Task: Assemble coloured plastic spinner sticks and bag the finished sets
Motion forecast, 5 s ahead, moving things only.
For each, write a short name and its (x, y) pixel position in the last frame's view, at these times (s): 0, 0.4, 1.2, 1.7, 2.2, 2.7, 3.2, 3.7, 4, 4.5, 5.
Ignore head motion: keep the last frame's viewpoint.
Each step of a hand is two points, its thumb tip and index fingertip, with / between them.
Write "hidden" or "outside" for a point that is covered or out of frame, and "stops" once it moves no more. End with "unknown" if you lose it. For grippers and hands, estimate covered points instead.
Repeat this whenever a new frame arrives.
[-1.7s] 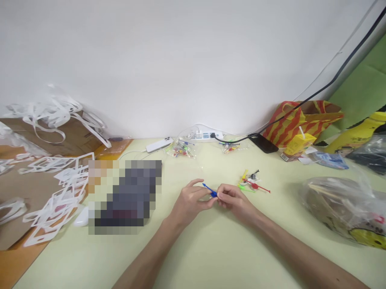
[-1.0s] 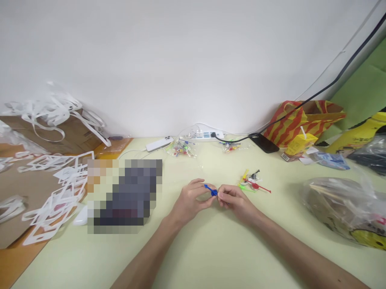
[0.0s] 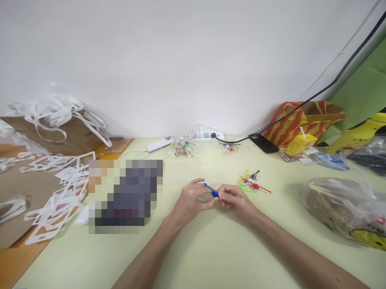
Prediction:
blue plastic spinner arrow: (212, 191) (212, 192) (215, 193) (214, 191) (216, 191) (217, 193) (213, 203) (215, 208) (210, 207) (210, 203) (210, 203)
blue and clear spinner base: (215, 195) (214, 196) (214, 197) (215, 195) (215, 195) (201, 193) (202, 199) hidden hidden hidden hidden
green plastic spinner arrow: (245, 188) (245, 188) (245, 188) (245, 188) (245, 188) (245, 188) (245, 188) (245, 188) (245, 188) (233, 189) (226, 195)
green and clear spinner base: (243, 187) (243, 187) (243, 187) (243, 187) (243, 187) (243, 187) (243, 187) (239, 187) (237, 188) (233, 188) (225, 194)
left hand: (216, 198)/(215, 198) (214, 199)/(214, 200) (215, 203)/(214, 203) (214, 201)/(216, 199) (214, 197)/(218, 196) (202, 196)/(205, 193) (207, 205)/(210, 193) (213, 203)/(216, 205) (207, 199)/(214, 204) (209, 198)/(218, 194) (220, 204)/(222, 190)
right hand: (219, 194)/(222, 202) (216, 197)/(222, 207) (220, 202)/(222, 209) (220, 202)/(222, 208) (221, 199)/(226, 206) (222, 202)/(228, 210) (217, 196)/(229, 207) (241, 185)/(242, 187) (239, 187)/(241, 189) (233, 182)/(235, 190) (225, 188)/(225, 196)

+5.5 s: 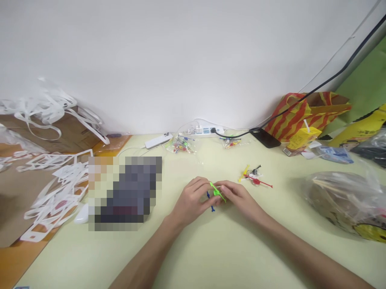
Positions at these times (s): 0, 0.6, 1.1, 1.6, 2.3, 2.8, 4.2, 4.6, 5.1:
green plastic spinner arrow: (218, 192) (215, 191) (216, 192) (215, 192) (214, 192) (217, 190) (227, 187) (227, 189) (227, 192)
left hand: (217, 197)/(217, 192) (221, 199)/(217, 194) (219, 196)/(215, 196) (216, 195)/(212, 200) (217, 194)/(211, 200) (218, 191)/(213, 197) (218, 199)/(218, 181) (202, 188)/(205, 187) (207, 197)/(206, 190)
right hand: (220, 188)/(214, 192) (223, 197)/(219, 202) (224, 196)/(220, 199) (221, 197)/(217, 199) (223, 196)/(223, 201) (225, 191)/(223, 195) (228, 193)/(235, 203) (216, 198)/(209, 190) (217, 196)/(214, 197)

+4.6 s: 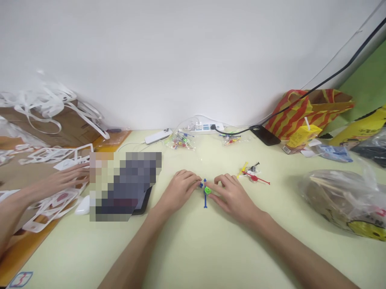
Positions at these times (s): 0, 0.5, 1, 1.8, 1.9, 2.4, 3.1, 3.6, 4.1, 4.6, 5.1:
green and clear spinner base: (207, 190) (210, 190) (213, 188) (215, 193) (215, 193) (213, 191) (213, 192) (212, 192) hidden hidden hidden
red plastic spinner arrow: (258, 179) (258, 179) (258, 179) (258, 179) (258, 179) (254, 176) (230, 194) (220, 190) (215, 186) (214, 185) (244, 157)
red and clear spinner base: (254, 178) (254, 178) (254, 178) (254, 178) (254, 178) (244, 184) (228, 193) (218, 191) (216, 189) (215, 189) (214, 195)
left hand: (199, 183)/(202, 183) (204, 192)/(203, 185) (200, 191)/(204, 187) (209, 196)/(215, 185) (213, 198)/(219, 189) (209, 192)/(216, 187) (224, 202)/(223, 195) (218, 196)/(219, 189) (217, 194)/(217, 190) (216, 193)/(215, 197) (213, 195)/(215, 199)
right hand: (213, 194)/(207, 186) (214, 192)/(211, 193) (217, 192)/(217, 193) (254, 168)/(256, 173) (252, 172)/(255, 177) (250, 178)/(252, 181) (227, 190)/(231, 193) (221, 191)/(222, 192) (223, 194)/(217, 193) (222, 191)/(219, 193) (248, 171)/(244, 174)

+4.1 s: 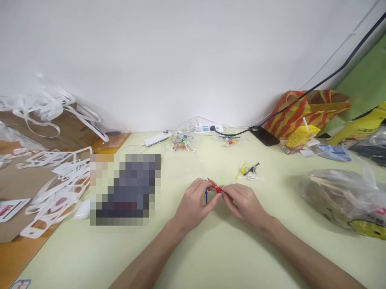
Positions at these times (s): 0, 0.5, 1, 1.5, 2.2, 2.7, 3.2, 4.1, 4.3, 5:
red plastic spinner arrow: (217, 187) (215, 187) (245, 158) (236, 178) (234, 183) (233, 188) (235, 194) stops
red and clear spinner base: (218, 190) (217, 191) (215, 197) (228, 184) (225, 188) (224, 189) hidden hidden hidden hidden
left hand: (219, 195)/(219, 191) (218, 195)/(216, 199) (215, 196)/(217, 201) (229, 189)/(230, 187) (225, 190)/(232, 190) (227, 193)/(228, 196) (230, 196)/(235, 195) (232, 200)/(238, 197) stops
right hand: (225, 195)/(218, 194) (223, 193)/(220, 195) (249, 172)/(245, 175) (240, 185)/(242, 193) (238, 189)/(238, 196) (236, 195)/(241, 207) (246, 178)/(256, 189) (241, 179)/(237, 170) (245, 176)/(239, 174) (253, 172)/(249, 175)

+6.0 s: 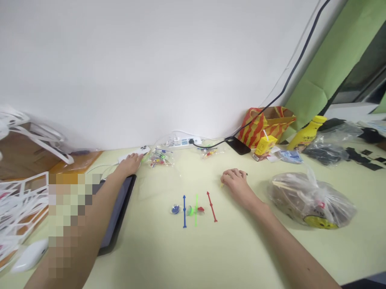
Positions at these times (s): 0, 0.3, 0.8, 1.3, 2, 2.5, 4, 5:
yellow plastic spinner arrow: (225, 179) (223, 178) (224, 180) (223, 184) (209, 203) (201, 207) (210, 210) (202, 199)
yellow and clear spinner base: hidden hidden (226, 180) (224, 181) (204, 201) (199, 206) (207, 209) (200, 202)
left hand: (147, 162)/(145, 157) (140, 161)/(145, 157) (141, 160)/(144, 157) (143, 156)/(144, 154) (198, 206)/(206, 196) (198, 209)/(198, 208) (204, 216)/(209, 205) (201, 209)/(203, 201)
right hand: (233, 183)/(224, 185) (233, 182)/(224, 183) (233, 176)/(229, 174) (227, 182)/(224, 180) (207, 204)/(201, 196) (205, 207)/(204, 208) (213, 206)/(215, 208) (207, 207)/(204, 213)

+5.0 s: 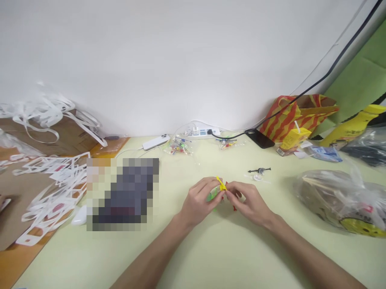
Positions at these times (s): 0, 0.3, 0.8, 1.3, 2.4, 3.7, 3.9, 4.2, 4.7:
green plastic spinner arrow: (211, 197) (211, 197) hidden hidden (217, 194) (214, 197) (214, 200) (214, 204) hidden
red plastic spinner arrow: (233, 206) (233, 206) (233, 206) (233, 206) (233, 206) (233, 196) (232, 196) (229, 196) hidden
yellow plastic spinner arrow: (223, 185) (222, 186) (244, 167) (239, 183) hidden hidden hidden (243, 205) (243, 205)
yellow and clear spinner base: (222, 188) (223, 190) (214, 194) (234, 190) (240, 190) (237, 194) (237, 194) (237, 196) hidden
left hand: (222, 194)/(225, 187) (225, 196)/(225, 192) (214, 193)/(216, 197) (237, 195)/(239, 188) (219, 211)/(221, 194) (215, 196)/(218, 197) (215, 196)/(216, 202) (218, 196)/(219, 196) (237, 203)/(240, 206)
right hand: (227, 194)/(224, 198) (229, 195)/(225, 198) (252, 179)/(251, 188) (247, 190)/(253, 197) (240, 194)/(233, 192) (238, 199)/(231, 196) (238, 200)/(231, 197) (241, 188)/(238, 185) (256, 181)/(254, 177)

